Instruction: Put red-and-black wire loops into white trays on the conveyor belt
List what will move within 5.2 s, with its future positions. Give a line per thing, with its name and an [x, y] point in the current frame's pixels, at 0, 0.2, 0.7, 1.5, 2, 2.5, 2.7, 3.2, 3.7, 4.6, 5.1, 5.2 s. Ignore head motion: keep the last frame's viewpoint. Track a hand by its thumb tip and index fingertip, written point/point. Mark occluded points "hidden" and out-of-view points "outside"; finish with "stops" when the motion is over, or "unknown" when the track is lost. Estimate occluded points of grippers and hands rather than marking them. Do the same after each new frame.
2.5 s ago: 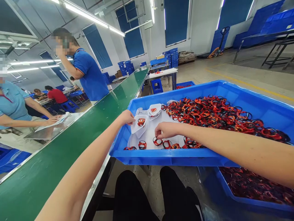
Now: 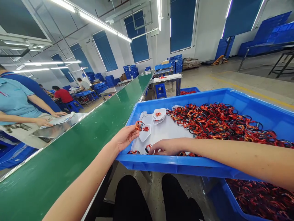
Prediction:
white tray: [145, 132] [145, 132] [146, 132] [131, 119] [49, 209] [44, 214] [39, 219] [39, 219] hidden hidden hidden hidden
red-and-black wire loop: [140, 126] [142, 125] [147, 130] [127, 123] [40, 220] outside outside hidden hidden hidden hidden hidden
red-and-black wire loop: [149, 149] [150, 148] [155, 148] [159, 145] [156, 144] [151, 135] [151, 135] [150, 134] [149, 134] [148, 117] [161, 113] [161, 112]
left hand: [139, 125]/[140, 127] [140, 124]/[141, 126] [149, 131]/[145, 131] [125, 131]/[124, 132] outside [80, 177]/[79, 172] [134, 142]/[135, 133] [149, 134]/[148, 134] [147, 132]/[149, 133] [150, 116]/[149, 120] [162, 110]/[158, 114] [166, 115]/[160, 116]
right hand: [158, 155]/[149, 158] [159, 155]/[151, 157] [161, 152]/[155, 149] [160, 149]/[160, 148] [156, 148]/[159, 148] [153, 132]/[151, 133] [153, 132]/[150, 134] [153, 132]/[151, 134] [152, 131]/[150, 136] [159, 144]/[163, 145] [166, 152]/[173, 149] [166, 151]/[173, 149]

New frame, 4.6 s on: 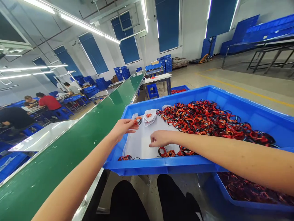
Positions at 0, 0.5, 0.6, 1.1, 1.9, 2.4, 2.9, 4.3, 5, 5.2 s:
white tray: [150, 115] [151, 114] [152, 113] [151, 114] [93, 137] outside hidden hidden hidden hidden
red-and-black wire loop: [138, 120] [153, 114] [152, 113] [153, 115] [91, 139] outside hidden hidden hidden hidden
red-and-black wire loop: hidden hidden hidden hidden [161, 154] [163, 151] [144, 141] [142, 137] [152, 115] [152, 116]
left hand: [138, 120]/[139, 124] [152, 112]/[148, 116] [156, 116]/[151, 118] [154, 120]/[151, 121] [86, 151]/[86, 150] outside unknown
right hand: [149, 147]/[154, 148] [157, 154]/[163, 151] [157, 153]/[163, 151] [156, 153]/[161, 151] [163, 152]/[159, 154] [161, 150]/[161, 154] [143, 140]/[143, 142] [144, 143]/[143, 149] [152, 154]/[150, 157] [152, 150]/[150, 153]

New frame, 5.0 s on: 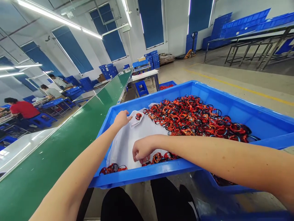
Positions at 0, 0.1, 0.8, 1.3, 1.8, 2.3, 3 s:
white tray: [136, 117] [137, 118] [52, 159] outside hidden hidden hidden
red-and-black wire loop: [138, 116] [139, 117] [56, 154] outside hidden hidden hidden
red-and-black wire loop: hidden hidden hidden [142, 160] [128, 146] [124, 141] [130, 117]
left hand: [133, 118]/[131, 116] [134, 120]/[131, 120] [48, 169]/[53, 167] outside [69, 176]/[72, 167] [122, 142]/[126, 141] [130, 116]/[130, 121]
right hand: [137, 162]/[136, 164] [136, 158]/[136, 160] [139, 165]/[134, 157] [140, 165]/[140, 165] [124, 150]/[122, 147] [125, 148]/[123, 147] [133, 160]/[130, 163]

